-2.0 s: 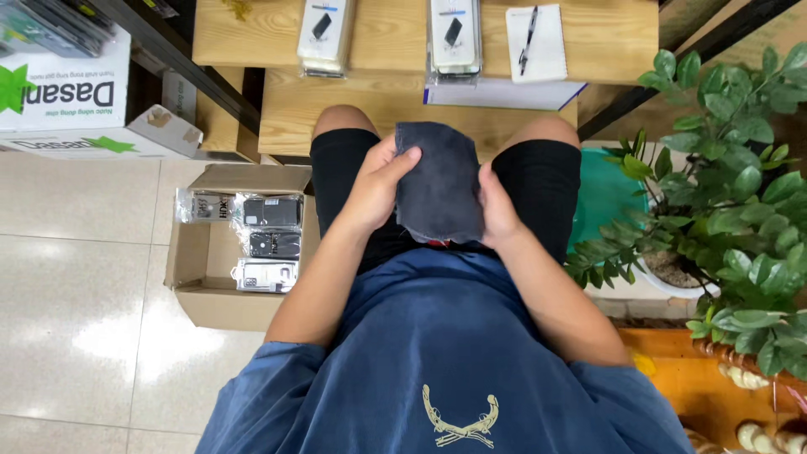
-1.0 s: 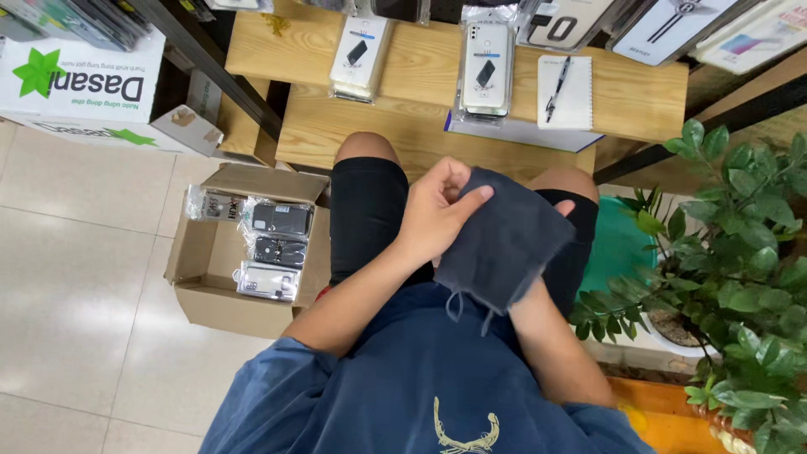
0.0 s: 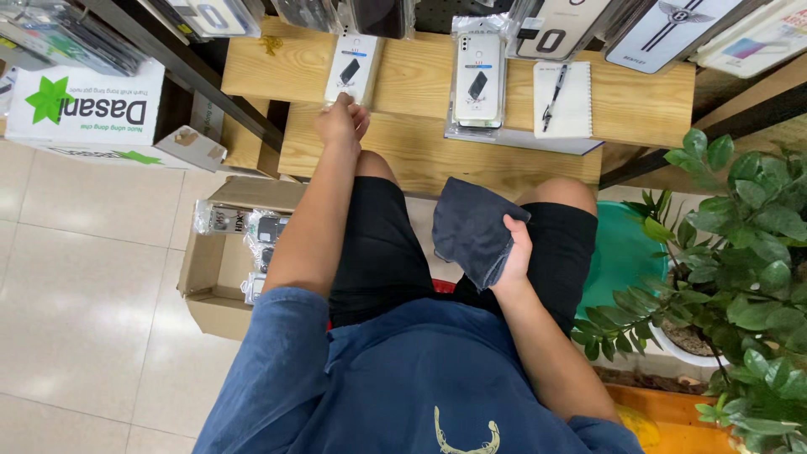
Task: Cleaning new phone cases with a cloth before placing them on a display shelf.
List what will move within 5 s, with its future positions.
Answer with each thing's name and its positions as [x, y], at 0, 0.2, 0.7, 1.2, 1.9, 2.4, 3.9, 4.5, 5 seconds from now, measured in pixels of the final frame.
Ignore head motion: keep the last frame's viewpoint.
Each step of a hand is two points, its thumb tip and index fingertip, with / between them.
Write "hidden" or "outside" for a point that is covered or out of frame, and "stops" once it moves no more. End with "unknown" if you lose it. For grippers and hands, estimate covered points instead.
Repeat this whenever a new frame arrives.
dark gray cleaning cloth: [474, 230] [477, 230] [511, 211] [487, 174] [423, 258] [556, 233] [456, 249] [435, 248] [487, 243]
clear phone case in plastic sleeve: [352, 68] [371, 84] [458, 142] [453, 233] [429, 164] [465, 216] [436, 258] [446, 251] [455, 245]
left hand: [351, 98]/[348, 104] [364, 113]/[363, 115] [446, 214]/[433, 152] [454, 280]/[470, 195] [397, 218]/[410, 147] [450, 248]/[459, 176] [455, 261]/[467, 255] [455, 242]/[469, 219] [465, 255]/[476, 239]
right hand: [505, 213]/[487, 203] [508, 213]/[492, 202] [541, 208]/[525, 183] [467, 234]/[486, 162] [439, 297]/[421, 254] [588, 250]/[572, 213] [445, 271]/[444, 225] [430, 289]/[430, 238] [502, 231]/[490, 202]

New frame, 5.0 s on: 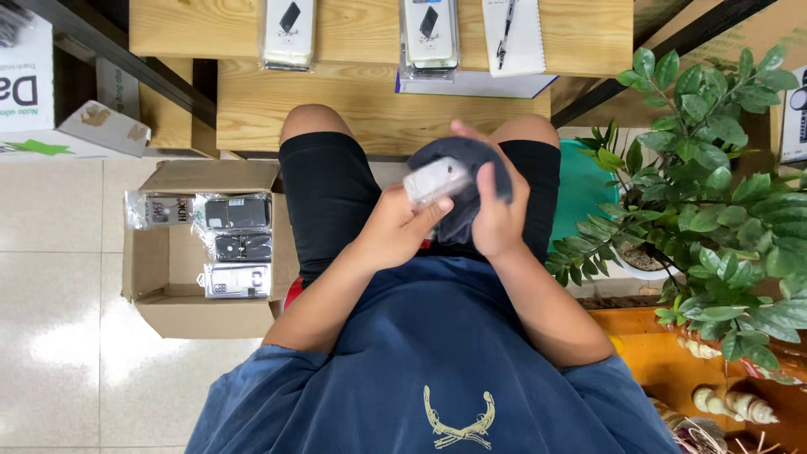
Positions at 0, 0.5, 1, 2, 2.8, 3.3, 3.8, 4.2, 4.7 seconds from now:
dark gray cleaning cloth: [469, 179] [453, 163] [463, 200] [464, 174] [475, 152] [436, 212] [453, 211] [399, 239] [450, 119]
clear phone case in plastic sleeve: [438, 184] [411, 184] [395, 156] [352, 127] [382, 145] [380, 135] [343, 145] [394, 143] [433, 183]
left hand: [446, 197]/[455, 179] [428, 174]/[434, 165] [383, 138]/[383, 113] [319, 123]/[308, 98] [398, 149]/[375, 115] [396, 147]/[373, 109] [306, 134]/[365, 107] [364, 133]/[420, 124] [435, 163]/[454, 133]
right hand: [485, 163]/[466, 136] [466, 189]/[467, 135] [457, 192]/[461, 154] [478, 154]/[473, 147] [474, 143]/[461, 150] [444, 172]/[433, 175] [470, 209]/[463, 196] [389, 289]/[381, 234] [436, 160]/[443, 89]

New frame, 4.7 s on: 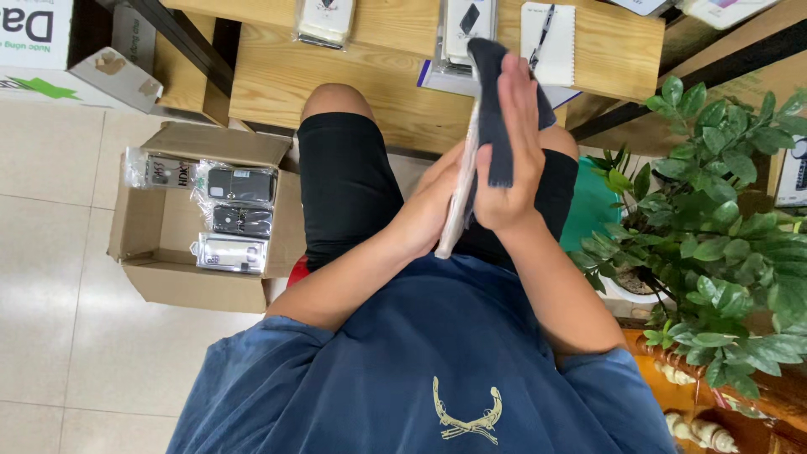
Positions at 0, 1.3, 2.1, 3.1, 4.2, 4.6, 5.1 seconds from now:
dark gray cleaning cloth: [498, 113] [504, 148] [548, 163] [509, 193] [505, 164] [509, 188] [525, 160]
clear phone case in plastic sleeve: [463, 177] [459, 195] [488, 179] [464, 190] [468, 175] [470, 168] [461, 138]
left hand: [470, 157]/[490, 130] [480, 173]/[483, 125] [476, 172]/[437, 85] [472, 183]/[483, 128] [456, 205]/[485, 177] [456, 173]/[454, 112] [433, 138]/[452, 109]
right hand: [478, 153]/[494, 84] [486, 192]/[490, 148] [580, 152]/[566, 145] [568, 188]/[564, 137] [448, 193]/[448, 141] [534, 144]/[519, 150] [586, 137]/[559, 120]

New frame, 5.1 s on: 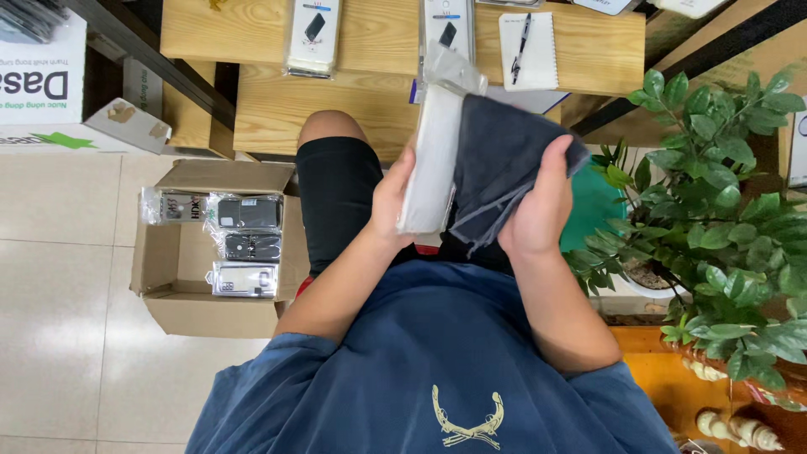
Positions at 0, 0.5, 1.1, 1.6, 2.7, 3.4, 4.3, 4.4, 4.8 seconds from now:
dark gray cleaning cloth: [504, 164] [419, 189] [471, 127] [521, 141] [480, 169] [473, 153] [457, 176] stops
clear phone case in plastic sleeve: [435, 149] [415, 124] [447, 201] [457, 165] [467, 5] [449, 20] stops
clear phone case in plastic sleeve: [313, 29] [313, 29] [313, 29] [313, 29] [313, 29] [313, 29] [313, 29] [312, 27] [335, 60]
left hand: [414, 151]/[432, 122] [375, 133]/[436, 127] [433, 176]/[456, 139] [428, 184]/[449, 118] [472, 51]/[464, 32] [462, 123]/[463, 126] [306, 53]/[295, 72] [305, 57]/[297, 74] [346, 90]/[341, 86]
right hand: [560, 137]/[534, 122] [430, 259]/[405, 172] [446, 177]/[436, 111] [549, 112]/[533, 109] [510, 151]/[481, 143] [509, 143]/[490, 133] [458, 159]/[462, 152] [454, 161]/[460, 153] [462, 151]/[465, 150]

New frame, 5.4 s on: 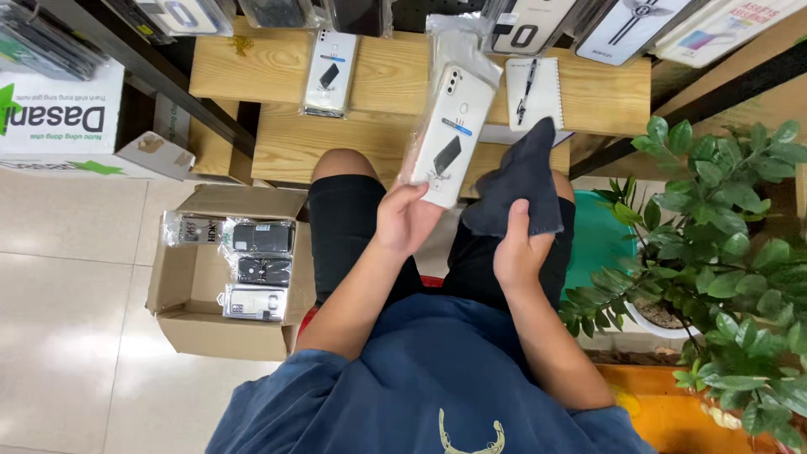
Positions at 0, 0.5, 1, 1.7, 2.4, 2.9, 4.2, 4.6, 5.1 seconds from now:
dark gray cleaning cloth: [520, 187] [454, 193] [466, 176] [461, 188] [522, 204] [487, 217] [512, 229] [503, 224] [463, 249]
clear phone case in plastic sleeve: [451, 129] [484, 139] [443, 204] [438, 242] [448, 225] [447, 249] [461, 245] [448, 234] [403, 204]
left hand: [426, 186]/[432, 136] [392, 210]/[459, 193] [394, 201]/[451, 168] [419, 222]/[451, 194] [448, 232]/[455, 172] [465, 248]/[478, 216] [460, 248]/[468, 192] [450, 214]/[453, 194] [392, 186]/[391, 161]
right hand: [514, 200]/[520, 184] [428, 261]/[424, 206] [437, 241]/[435, 184] [427, 246]/[433, 197] [543, 224]/[533, 208] [462, 251]/[464, 204] [530, 196]/[512, 173] [507, 219]/[509, 168] [450, 251]/[467, 212]

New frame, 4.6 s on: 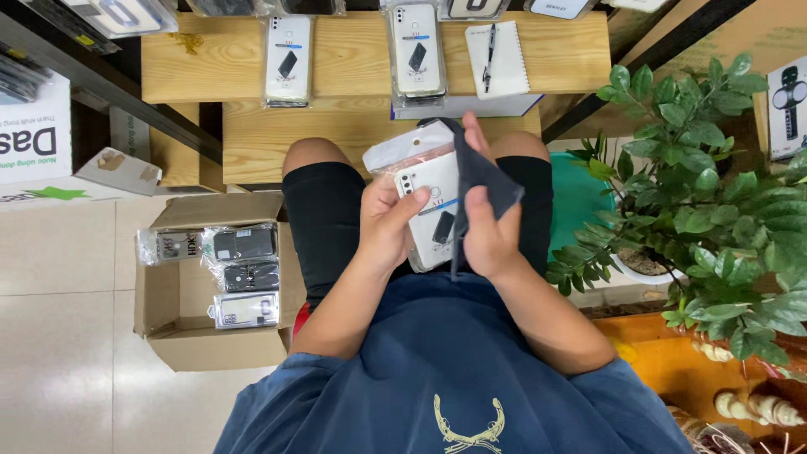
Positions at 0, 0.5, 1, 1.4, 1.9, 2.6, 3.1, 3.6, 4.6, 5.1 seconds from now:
dark gray cleaning cloth: [479, 187] [445, 221] [470, 187] [463, 213] [472, 205] [483, 190] [487, 183] [487, 175] [440, 225] [454, 223]
clear phone case in plastic sleeve: [426, 202] [376, 177] [415, 191] [370, 176] [375, 167] [379, 177] [391, 181] [426, 219] [375, 178] [380, 168]
left hand: [427, 185]/[427, 165] [364, 164]/[360, 140] [419, 177]/[417, 161] [356, 178]/[344, 152] [408, 179]/[392, 155] [409, 179]/[382, 150] [413, 193]/[399, 162] [436, 203]/[429, 162] [369, 153]/[347, 142] [366, 169]/[349, 136]
right hand: [483, 181]/[478, 130] [432, 225]/[444, 184] [451, 176]/[449, 148] [455, 194]/[455, 169] [474, 186]/[479, 158] [469, 171]/[478, 136] [485, 152]/[477, 138] [471, 164]/[460, 147] [428, 220]/[430, 188] [445, 209]/[447, 184]

